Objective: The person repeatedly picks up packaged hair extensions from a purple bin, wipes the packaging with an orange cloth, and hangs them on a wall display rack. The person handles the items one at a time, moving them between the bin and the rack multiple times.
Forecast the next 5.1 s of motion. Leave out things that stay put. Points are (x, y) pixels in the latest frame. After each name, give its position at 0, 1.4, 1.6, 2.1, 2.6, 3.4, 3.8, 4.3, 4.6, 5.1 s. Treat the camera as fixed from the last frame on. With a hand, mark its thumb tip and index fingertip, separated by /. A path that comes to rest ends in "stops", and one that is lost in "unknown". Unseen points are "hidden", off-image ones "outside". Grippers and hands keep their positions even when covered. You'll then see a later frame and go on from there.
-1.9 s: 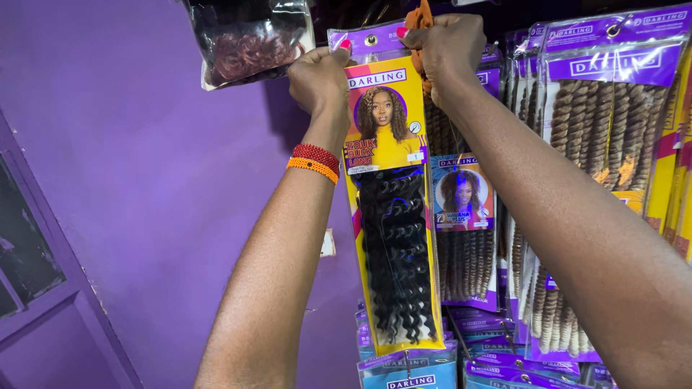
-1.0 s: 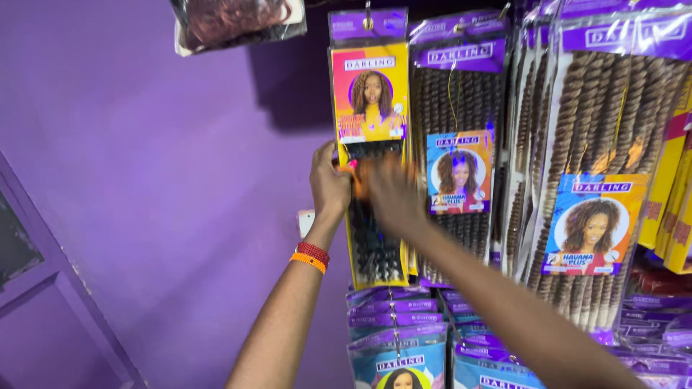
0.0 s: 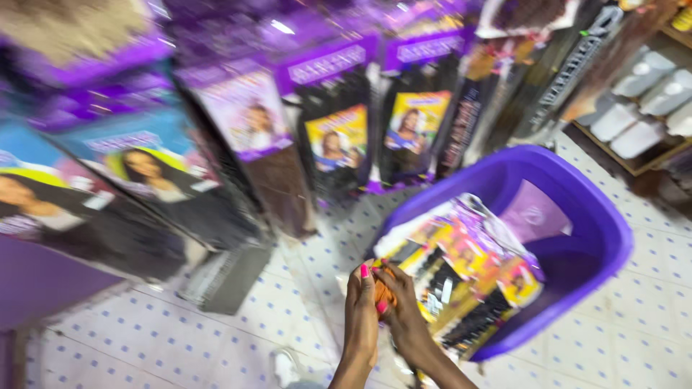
orange cloth: (382, 290) (524, 335) (525, 331) (511, 308) (550, 301) outside outside outside hidden hidden
yellow pack of black curly hair: hidden (495, 312) (494, 313) (500, 314) (510, 358) outside outside outside outside outside
left hand: (364, 274)/(373, 266) (479, 335)/(470, 312) (480, 328)/(468, 316) (483, 355)/(477, 320) (510, 360)/(480, 315) outside unknown
right hand: (383, 302)/(382, 270) (528, 332)/(523, 325) (531, 330)/(527, 322) (503, 315)/(508, 299) (546, 303)/(553, 275) outside outside outside unknown

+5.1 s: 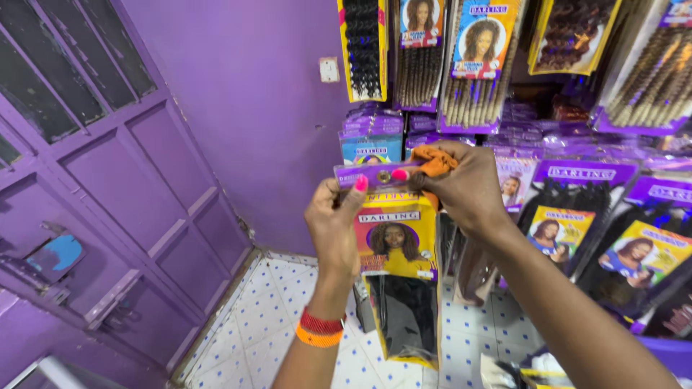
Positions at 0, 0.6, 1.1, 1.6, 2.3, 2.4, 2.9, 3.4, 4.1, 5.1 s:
orange cloth: (432, 163) outside outside outside outside outside (430, 147) (503, 256) outside outside
yellow pack of black curly hair: (398, 270) (369, 78) (370, 5) outside (367, 6) (368, 5) (366, 43) (366, 43) hidden hidden
left hand: (361, 183)/(358, 184) outside outside outside outside outside (424, 163)/(413, 156) (487, 254)/(491, 256) outside outside
right hand: (407, 176)/(412, 156) outside outside outside outside outside (446, 134)/(433, 127) (501, 259)/(500, 247) outside outside

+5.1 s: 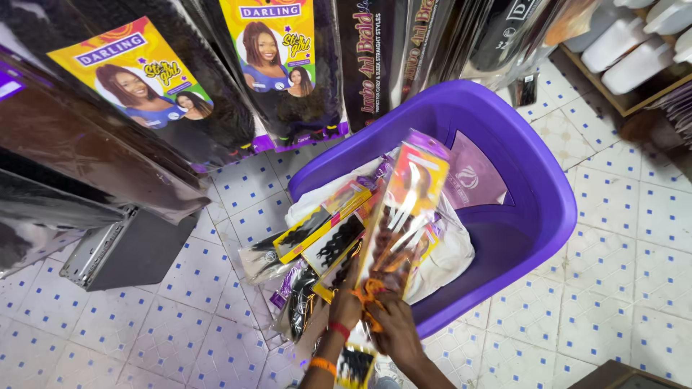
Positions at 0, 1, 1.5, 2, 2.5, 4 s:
orange cloth: (370, 300) (391, 172) (393, 183) (371, 250) (355, 241) (382, 206)
yellow pack of burgundy curly hair: (397, 225) (366, 241) (368, 239) (371, 239) (376, 243) (372, 248)
left hand: (361, 293)/(356, 262) (355, 291)/(344, 256) (340, 264)/(337, 239) (321, 266)/(322, 260) (332, 275)/(327, 262) (343, 303)/(335, 281)
right hand: (383, 326)/(378, 304) (390, 193)/(394, 178) (400, 200)/(399, 181) (365, 263)/(377, 250) (353, 235)/(366, 233) (365, 231)/(382, 214)

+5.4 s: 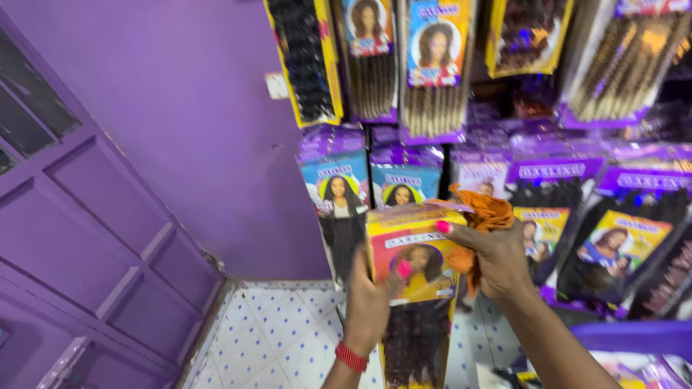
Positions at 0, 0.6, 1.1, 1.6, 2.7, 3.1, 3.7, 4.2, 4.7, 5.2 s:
orange cloth: (479, 221) outside outside outside (501, 363) outside outside outside outside outside
yellow pack of burgundy curly hair: (416, 308) (300, 103) (293, 12) (290, 10) (314, 109) stops
left hand: (408, 266)/(388, 246) outside outside outside (392, 272)/(395, 264) outside outside outside outside outside
right hand: (444, 229)/(449, 204) outside outside outside (497, 322)/(497, 327) outside outside outside outside outside

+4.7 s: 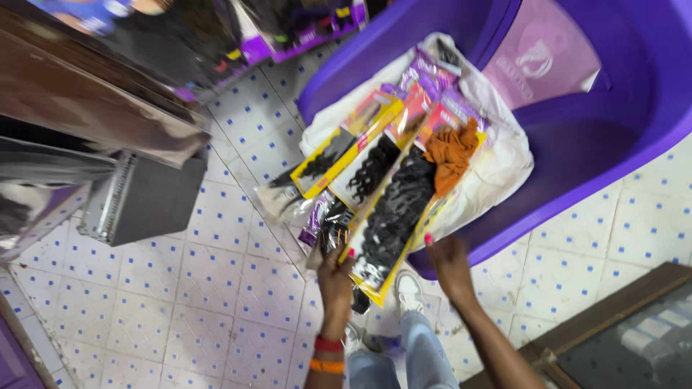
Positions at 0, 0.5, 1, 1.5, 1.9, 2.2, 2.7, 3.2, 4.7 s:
yellow pack of black curly hair in loose sleeve: (400, 205) (415, 246) (454, 284) outside outside outside outside outside outside
left hand: (353, 256)/(350, 246) outside/(374, 363) unknown
right hand: (427, 239)/(439, 245) (436, 227)/(408, 232) outside/(533, 350) unknown

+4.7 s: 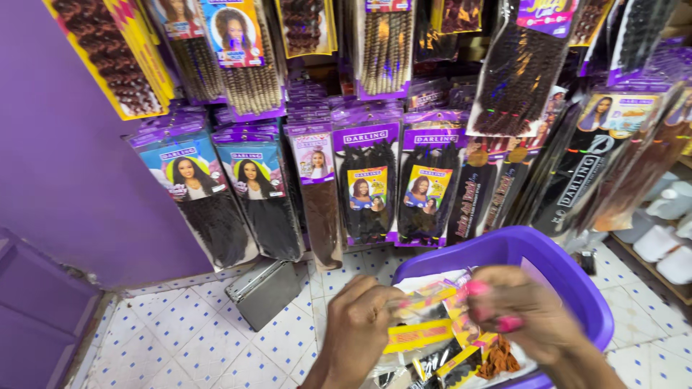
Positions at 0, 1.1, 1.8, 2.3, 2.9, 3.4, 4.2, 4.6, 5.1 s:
yellow pack of black curly hair in loose sleeve: (416, 344) (402, 335) (402, 316) (386, 255) (373, 281) (370, 285) (369, 299) (375, 303) (380, 313)
left hand: (393, 302)/(398, 296) (390, 278)/(382, 281) (395, 282)/(402, 275) (400, 197)/(385, 155) (371, 236)/(356, 224) (370, 241)/(325, 191) (377, 253)/(337, 189) (368, 252)/(355, 220) (386, 278)/(382, 242)
right hand: (490, 302)/(489, 312) (429, 306)/(431, 296) (424, 277)/(422, 254) (415, 192)/(421, 171) (410, 185)/(404, 166) (409, 212)/(425, 202) (397, 240)/(394, 233) (427, 215)/(413, 195) (419, 208)/(407, 207)

